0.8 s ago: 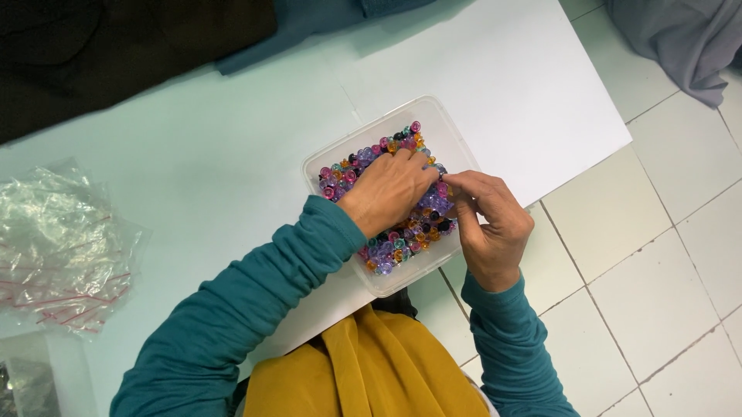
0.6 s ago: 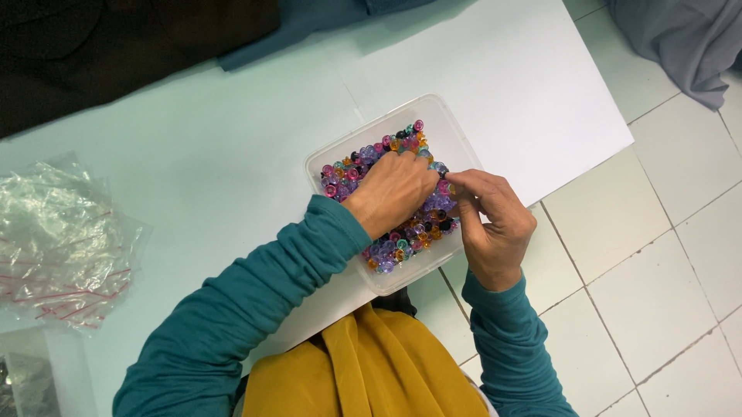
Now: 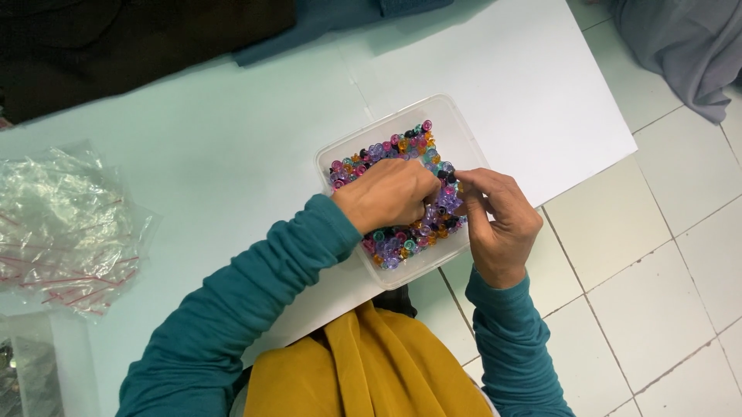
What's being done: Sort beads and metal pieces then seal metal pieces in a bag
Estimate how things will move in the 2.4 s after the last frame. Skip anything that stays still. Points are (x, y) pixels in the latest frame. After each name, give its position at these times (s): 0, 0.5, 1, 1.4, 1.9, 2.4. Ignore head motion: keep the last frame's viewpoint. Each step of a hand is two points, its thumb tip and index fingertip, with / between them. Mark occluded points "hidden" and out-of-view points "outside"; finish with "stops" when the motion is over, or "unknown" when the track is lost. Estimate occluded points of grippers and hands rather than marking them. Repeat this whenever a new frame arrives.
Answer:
left hand: (418, 204)/(421, 203) (393, 224)/(423, 211) (414, 200)/(423, 190) (417, 204)/(417, 198) (404, 206)/(404, 193) (369, 220)/(370, 211)
right hand: (471, 185)/(462, 174) (470, 184)/(462, 175) (470, 184)/(461, 175) (467, 185)/(458, 174) (438, 224)/(423, 214) (428, 222)/(415, 211)

